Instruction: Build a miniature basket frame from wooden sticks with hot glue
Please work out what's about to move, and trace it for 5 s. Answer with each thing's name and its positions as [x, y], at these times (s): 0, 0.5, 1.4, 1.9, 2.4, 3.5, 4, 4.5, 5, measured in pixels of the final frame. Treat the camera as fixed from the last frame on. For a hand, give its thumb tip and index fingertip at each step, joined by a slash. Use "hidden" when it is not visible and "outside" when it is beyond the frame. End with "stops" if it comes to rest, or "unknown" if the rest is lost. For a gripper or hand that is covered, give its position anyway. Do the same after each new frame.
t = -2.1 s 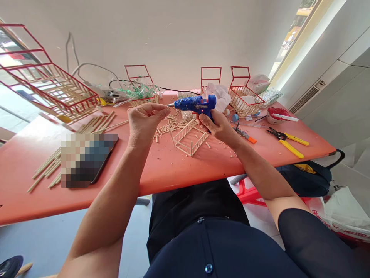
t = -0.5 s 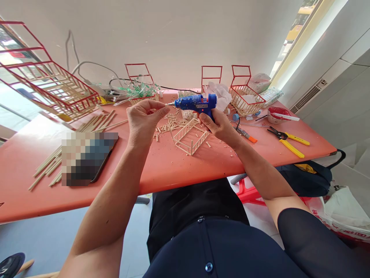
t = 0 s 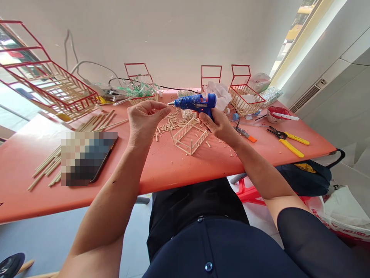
blue hot glue gun: [198, 103] [201, 100] [239, 122] [235, 128] [238, 128] stops
small unpainted wooden basket frame: [191, 136] [191, 136] [191, 136] [191, 136] [189, 136] [187, 125] [188, 126] stops
short wooden stick piece: [168, 106] [169, 107] [155, 98] [161, 104] [157, 102] [169, 125] [177, 130] [180, 131] [181, 133]
left hand: [171, 109]/[166, 108] [171, 109]/[165, 108] [161, 99]/[150, 99] [167, 104]/[158, 103] [162, 103]/[154, 102] [172, 126]/[164, 126] [183, 129]/[174, 129] [184, 130]/[177, 131] [184, 132]/[179, 134]
right hand: [197, 114]/[201, 120] [199, 110]/[201, 114] [245, 127]/[243, 120] [236, 135]/[239, 121] [198, 135]/[196, 133] [193, 127]/[192, 128] [194, 131]/[193, 132] stops

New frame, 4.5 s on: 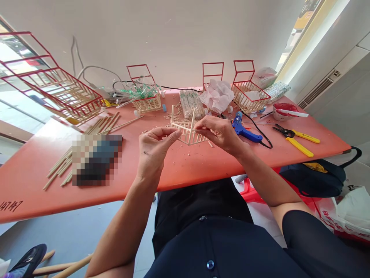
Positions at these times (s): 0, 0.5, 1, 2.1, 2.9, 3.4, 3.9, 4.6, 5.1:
left hand: [185, 131]/[178, 131] [185, 133]/[180, 134] [185, 132]/[182, 134] [183, 132]/[183, 132] [184, 136]/[183, 135] [183, 139]/[185, 139] [178, 136]/[180, 136] [185, 137]/[181, 147] [166, 132]/[168, 128]

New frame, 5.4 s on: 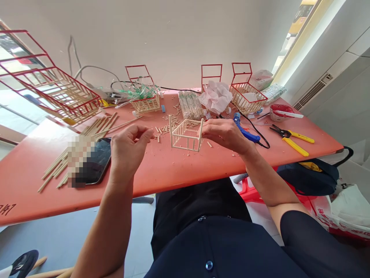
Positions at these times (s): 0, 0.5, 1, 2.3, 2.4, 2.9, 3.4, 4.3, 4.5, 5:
blue hot glue gun: [240, 127] [240, 127] [240, 127] [236, 85] [210, 87] [202, 105] stops
short wooden stick piece: hidden hidden hidden [165, 108] [165, 110] [173, 115] stops
left hand: [150, 131]/[152, 135] [154, 125]/[158, 125] [156, 130]/[158, 131] [172, 108]/[164, 108] [171, 113]/[164, 111] [177, 121]/[170, 117] [177, 121]/[172, 119] [176, 121]/[172, 118] [176, 121]/[173, 118] [176, 121]/[175, 118]
right hand: [202, 136]/[200, 138] [197, 144]/[195, 148] [197, 145]/[195, 144] [233, 96]/[225, 104] [214, 95]/[208, 107] [204, 111]/[206, 128] [203, 113]/[208, 127] stops

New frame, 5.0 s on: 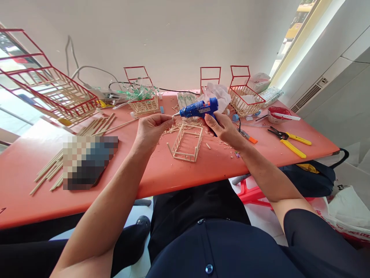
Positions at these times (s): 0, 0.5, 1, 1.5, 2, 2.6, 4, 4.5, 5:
short wooden stick piece: [173, 117] [174, 117] [173, 117] [175, 118] [176, 120] [168, 117] [144, 106] [157, 110] [170, 117]
left hand: [175, 122]/[174, 120] [174, 122]/[176, 121] [177, 120]/[175, 121] [180, 122]/[177, 124] [180, 124]/[177, 124] [172, 120]/[165, 118] [150, 107]/[141, 102] [156, 114]/[154, 109] [170, 120]/[166, 118]

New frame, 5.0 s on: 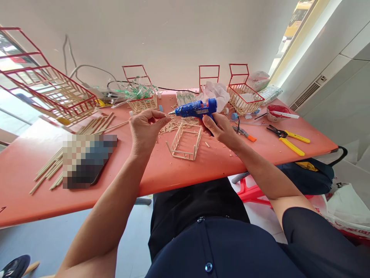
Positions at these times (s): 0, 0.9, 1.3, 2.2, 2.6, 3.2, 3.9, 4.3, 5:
blue hot glue gun: [198, 109] [196, 111] [196, 111] [196, 111] [195, 112] [195, 114] [202, 106] [239, 119] [241, 128]
short wooden stick piece: [169, 116] [172, 118] [172, 118] [172, 119] [172, 119] [171, 118] [150, 109] [151, 110] [156, 112]
left hand: [169, 119]/[165, 117] [172, 120]/[167, 120] [172, 120]/[167, 121] [171, 120]/[168, 121] [171, 120]/[167, 121] [170, 120]/[167, 120] [153, 108]/[144, 109] [154, 111]/[146, 110] [162, 113]/[151, 115]
right hand: [201, 116]/[204, 130] [199, 117]/[206, 130] [199, 118]/[206, 131] [199, 118]/[207, 130] [198, 119]/[206, 131] [198, 122]/[204, 130] [208, 115]/[204, 101] [245, 124]/[244, 115] [239, 132]/[236, 121]

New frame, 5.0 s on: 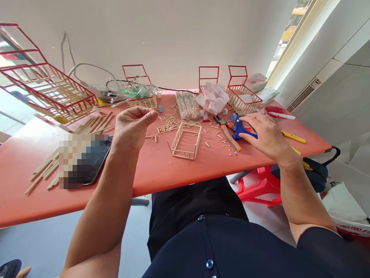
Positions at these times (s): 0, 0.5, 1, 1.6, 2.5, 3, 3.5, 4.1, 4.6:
short wooden stick piece: [157, 112] [155, 136] [164, 143] [178, 138] [180, 142] stops
left hand: [163, 113]/[151, 114] [161, 134]/[148, 132] [167, 144]/[158, 143] [178, 137]/[173, 139] [178, 141]/[177, 143] [178, 142]/[177, 147] [177, 142]/[177, 146] [177, 140]/[176, 150] [177, 141]/[178, 150]
right hand: [238, 132]/[235, 121] [193, 155]/[192, 152] [191, 148]/[194, 148] [193, 138]/[197, 141] [192, 141]/[195, 143] [192, 140]/[197, 143] [192, 141]/[197, 143] [191, 142]/[197, 144] [190, 144]/[194, 144]

